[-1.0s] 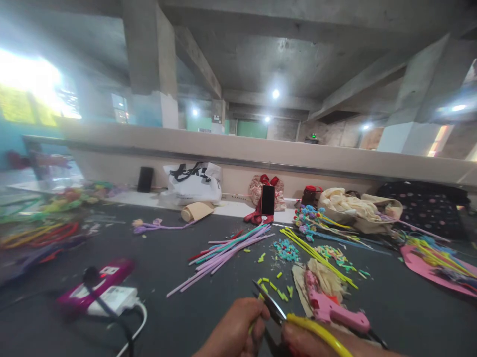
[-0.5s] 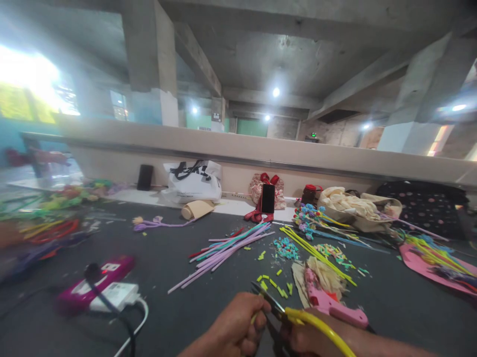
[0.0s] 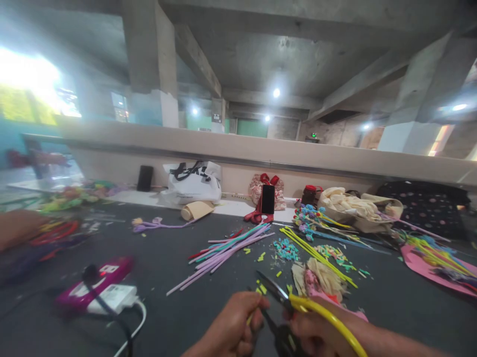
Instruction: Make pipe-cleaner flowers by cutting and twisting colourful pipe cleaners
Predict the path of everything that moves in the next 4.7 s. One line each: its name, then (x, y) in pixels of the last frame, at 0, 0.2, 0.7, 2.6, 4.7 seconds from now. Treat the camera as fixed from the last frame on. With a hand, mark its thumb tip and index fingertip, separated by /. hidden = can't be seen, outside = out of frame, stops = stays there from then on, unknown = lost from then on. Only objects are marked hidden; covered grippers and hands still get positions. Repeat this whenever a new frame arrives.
yellow and red handled scissors: (291, 302) (295, 272) (279, 275) (289, 309) (293, 311)
bunch of yellow-green pipe cleaners: (252, 313) (265, 297) (268, 308) (261, 296) (262, 312)
left hand: (261, 299)/(267, 306) (273, 296)/(278, 307) (284, 311)/(292, 318) (270, 307)/(274, 325) (271, 303)/(278, 306)
right hand: (293, 330)/(294, 337) (289, 297)/(291, 299) (270, 302)/(271, 309) (288, 332)/(287, 340) (281, 309)/(301, 334)

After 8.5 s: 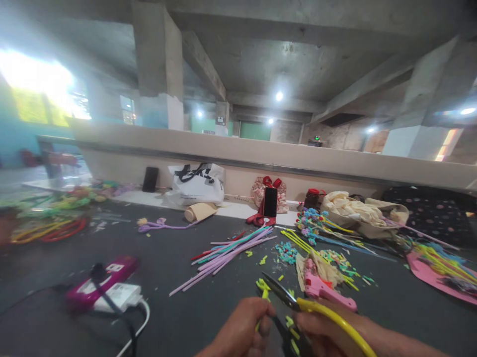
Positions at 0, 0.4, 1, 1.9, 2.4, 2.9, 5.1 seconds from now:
yellow and red handled scissors: hidden (297, 277) (290, 277) hidden hidden (292, 312) (297, 303)
bunch of yellow-green pipe cleaners: (262, 306) (289, 318) (285, 329) (260, 297) (262, 302) (265, 307) (259, 315)
left hand: (270, 307)/(274, 315) (299, 326)/(292, 353) (293, 337)/outside (262, 300)/(268, 322) unknown

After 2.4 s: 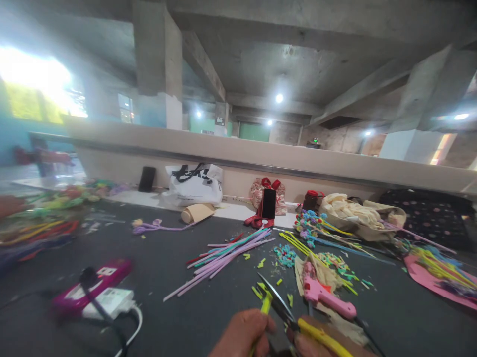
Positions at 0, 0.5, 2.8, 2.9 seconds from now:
yellow and red handled scissors: hidden (291, 319) (296, 309) (303, 280)
bunch of yellow-green pipe cleaners: (260, 308) (263, 313) (257, 321) (266, 304)

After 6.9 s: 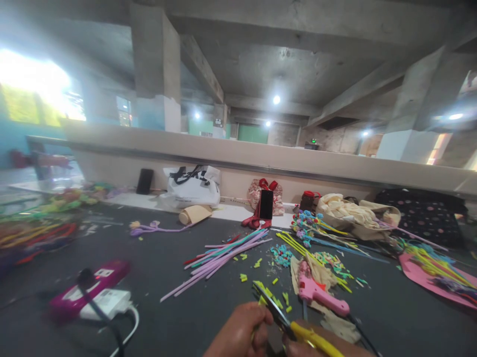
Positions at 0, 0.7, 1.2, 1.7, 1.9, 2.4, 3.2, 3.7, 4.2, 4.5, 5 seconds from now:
yellow and red handled scissors: hidden (289, 325) (289, 321) (309, 301) (314, 296) (323, 289) (339, 289) (331, 291) (300, 275) (279, 285) (281, 286)
bunch of yellow-green pipe cleaners: (262, 305) (256, 326) (255, 324) (301, 354) (311, 356) outside (306, 334) (294, 303) (277, 298) hidden hidden
pile of yellow-green pipe cleaner snippets: (272, 297) (272, 297) (272, 297) (272, 297) (266, 289) (259, 276) stops
left hand: (269, 311)/(271, 324) (273, 314)/(268, 325) (268, 315)/(266, 320) outside (291, 303)/(296, 319) outside (302, 339)/(303, 345) (290, 300)/(295, 305) (282, 302)/(286, 326) (277, 336)/outside (286, 332)/outside

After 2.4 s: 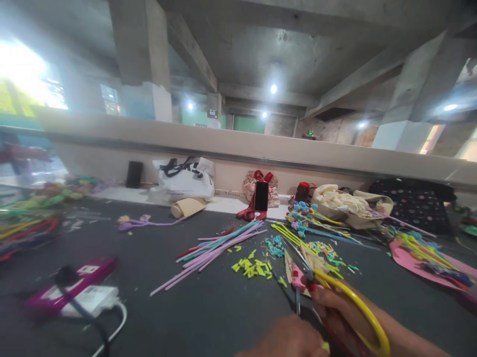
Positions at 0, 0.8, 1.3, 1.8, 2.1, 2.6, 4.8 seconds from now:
yellow and red handled scissors: (316, 278) (332, 278) (324, 279) (293, 265) (272, 276) (274, 277) (282, 298)
bunch of yellow-green pipe cleaners: (325, 347) (298, 321) (287, 292) (269, 289) hidden hidden (258, 287)
left hand: (321, 355)/outside (294, 326)/(295, 331) (283, 290)/(288, 294) (275, 292)/(278, 315) (269, 325)/(277, 346) (278, 321)/(283, 351) (259, 297)/(267, 299)
right hand: (311, 292)/(320, 318) (326, 287)/(335, 316) (322, 291)/(336, 326) (281, 284)/(282, 282) (267, 306)/(264, 295) (271, 313)/(265, 304) (280, 316)/(291, 337)

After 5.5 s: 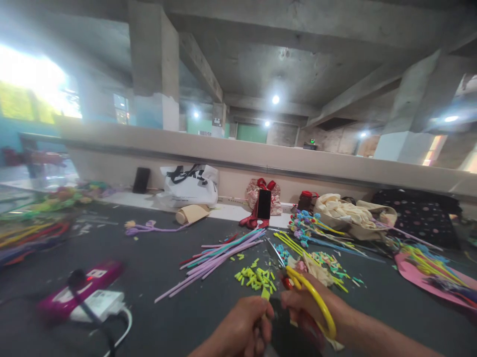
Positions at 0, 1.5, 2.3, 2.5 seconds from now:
yellow and red handled scissors: (290, 277) hidden hidden (286, 313)
left hand: (266, 305)/(274, 321) (255, 316)/(262, 326) (257, 306)/(263, 311) (259, 305)/(265, 314)

